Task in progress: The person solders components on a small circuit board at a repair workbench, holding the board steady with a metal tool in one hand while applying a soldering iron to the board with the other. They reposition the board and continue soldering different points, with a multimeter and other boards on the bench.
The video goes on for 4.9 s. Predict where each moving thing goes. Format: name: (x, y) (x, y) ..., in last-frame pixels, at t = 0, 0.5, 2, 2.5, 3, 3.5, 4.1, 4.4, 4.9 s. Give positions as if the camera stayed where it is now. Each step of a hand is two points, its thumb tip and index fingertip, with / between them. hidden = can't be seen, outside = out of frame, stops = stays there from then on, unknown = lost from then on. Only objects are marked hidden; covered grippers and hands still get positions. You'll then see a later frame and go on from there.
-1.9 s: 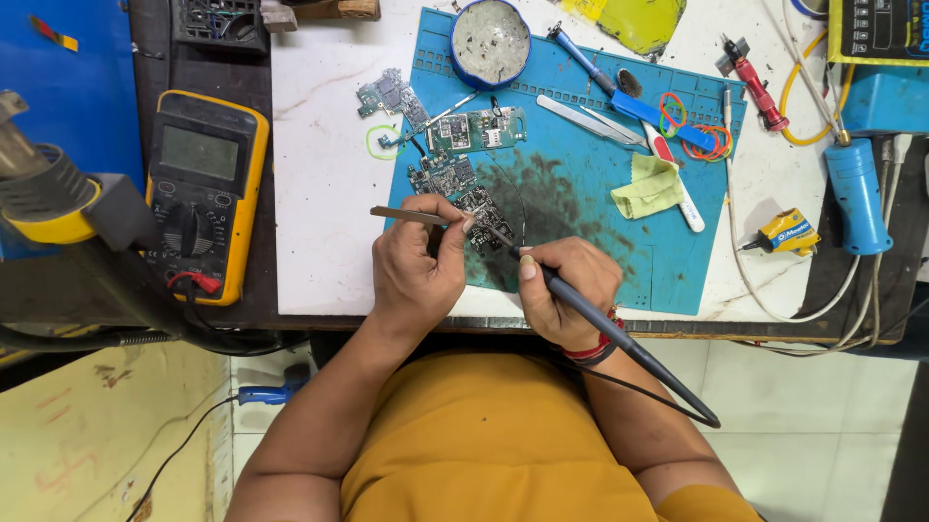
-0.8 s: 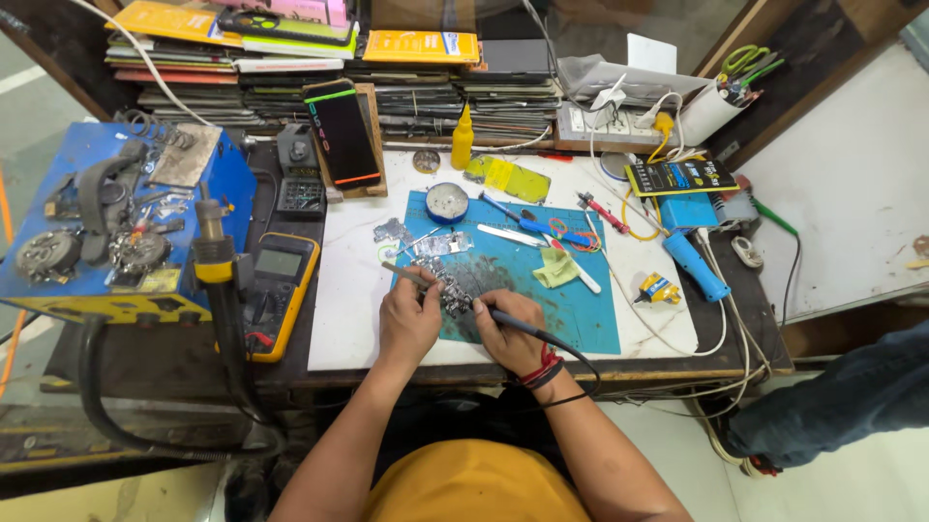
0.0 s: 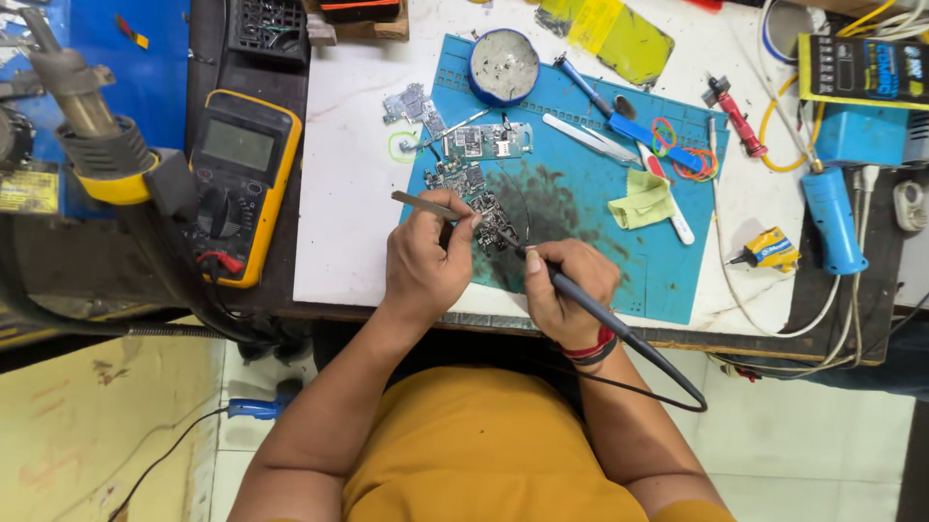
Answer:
dark gray soldering iron: (598, 312) (591, 318) (599, 329) (601, 326) (604, 324) (605, 322) (648, 274) (563, 242) (614, 219)
flat metal tweezers: (440, 210) (438, 221) (447, 229) (445, 228) (446, 229) (447, 229) (433, 202) (416, 149) (465, 122)
small black circuit board: (489, 223) (489, 223) (489, 223) (489, 223) (489, 223) (489, 223) (489, 223) (497, 227) (504, 209)
left hand: (476, 215)/(464, 212) (476, 224)/(464, 220) (488, 231)/(474, 226) (487, 230)/(473, 225) (487, 230)/(473, 225) (489, 230)/(475, 225) (479, 214)/(465, 202) (469, 168)/(451, 155) (495, 151)/(485, 137)
right hand: (531, 251)/(536, 254) (533, 260)/(540, 263) (542, 267)/(551, 271) (544, 264)/(552, 272) (546, 264)/(555, 273) (547, 262)/(556, 273) (609, 245)/(621, 217) (505, 269)/(540, 196) (574, 210)/(610, 149)

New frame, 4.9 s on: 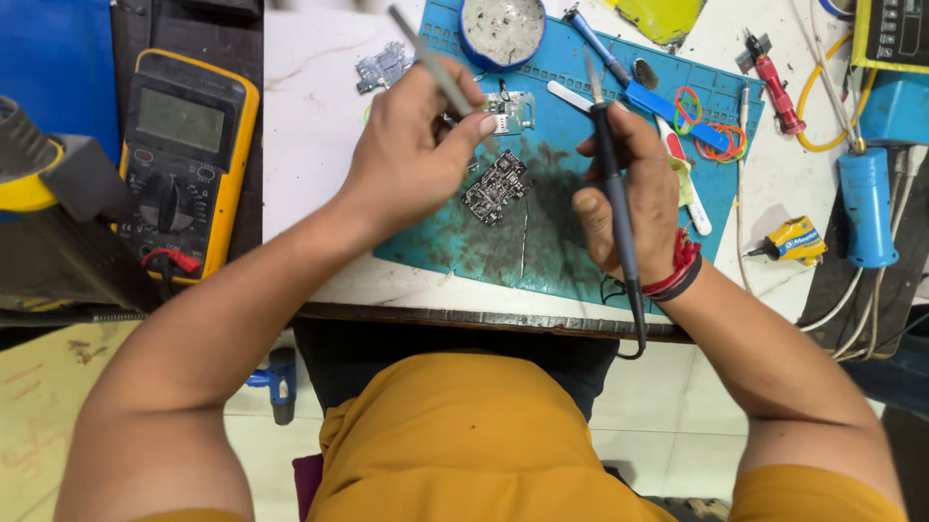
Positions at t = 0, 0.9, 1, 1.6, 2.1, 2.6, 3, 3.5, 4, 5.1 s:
dark gray soldering iron: (617, 203) (638, 260) (637, 260) (639, 262) stops
flat metal tweezers: (446, 83) (465, 116) (463, 113) (468, 120) stops
left hand: (482, 119)/(469, 102) (494, 156)/(485, 137) (495, 154)/(486, 134) (492, 165)/(487, 153) stops
right hand: (571, 191)/(616, 120) (552, 218)/(564, 212) (551, 219)/(564, 214) (553, 219)/(565, 214) (551, 220)/(565, 215) (554, 221)/(568, 215) stops

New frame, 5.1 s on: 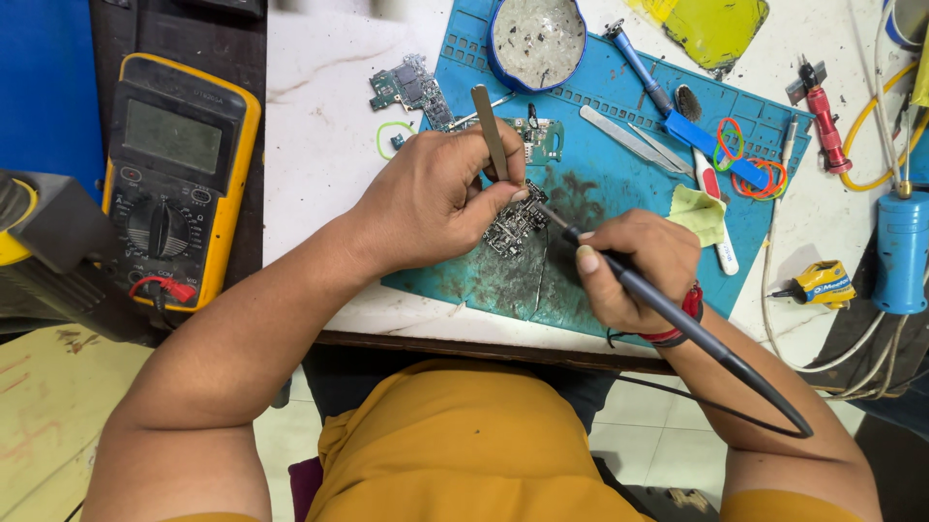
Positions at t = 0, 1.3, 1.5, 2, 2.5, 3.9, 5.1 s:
dark gray soldering iron: (666, 307) (703, 293) (703, 292) (702, 291) (701, 293) (699, 296) (716, 301)
flat metal tweezers: (493, 142) (522, 111) stops
left hand: (521, 190)/(517, 177) (530, 176)/(526, 150) stops

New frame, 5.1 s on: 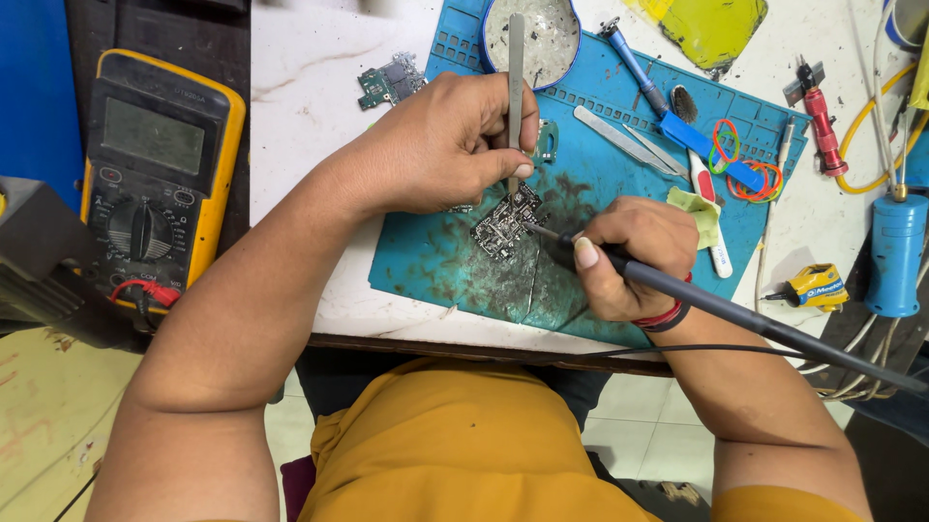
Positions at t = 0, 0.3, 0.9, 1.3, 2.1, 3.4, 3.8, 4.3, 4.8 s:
dark gray soldering iron: (707, 302) (693, 295) (695, 296) (698, 293) (684, 302) (581, 236) (649, 245) (664, 332) (644, 335)
right hand: (581, 237)/(593, 240) (570, 232)/(584, 234) (571, 234)/(585, 237) (575, 227)/(590, 230) (566, 238)/(579, 242) (550, 231)/(571, 174) (604, 211)/(645, 165) (584, 262)/(589, 260) (561, 247)/(568, 251)

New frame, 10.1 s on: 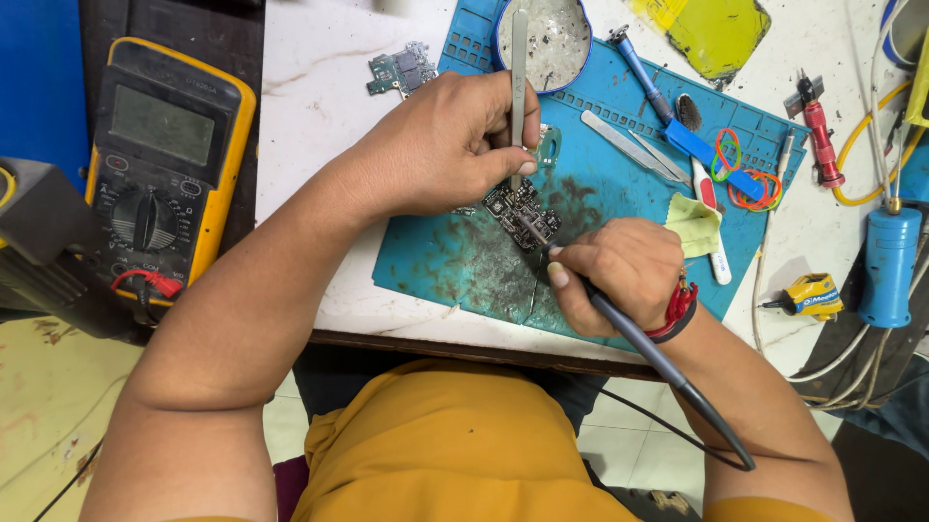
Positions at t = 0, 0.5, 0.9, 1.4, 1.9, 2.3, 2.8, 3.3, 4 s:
dark gray soldering iron: (636, 336) (634, 336) (643, 341) (636, 339) (665, 302) (579, 249) (648, 262) (646, 311) (647, 317)
right hand: (559, 255)/(568, 257) (559, 254)/(569, 256) (567, 257)/(572, 257) (558, 261)/(564, 259) (613, 241)/(624, 219) (523, 247)/(562, 185) (616, 240)/(668, 173) (579, 260)/(594, 254) (565, 262)/(580, 258)

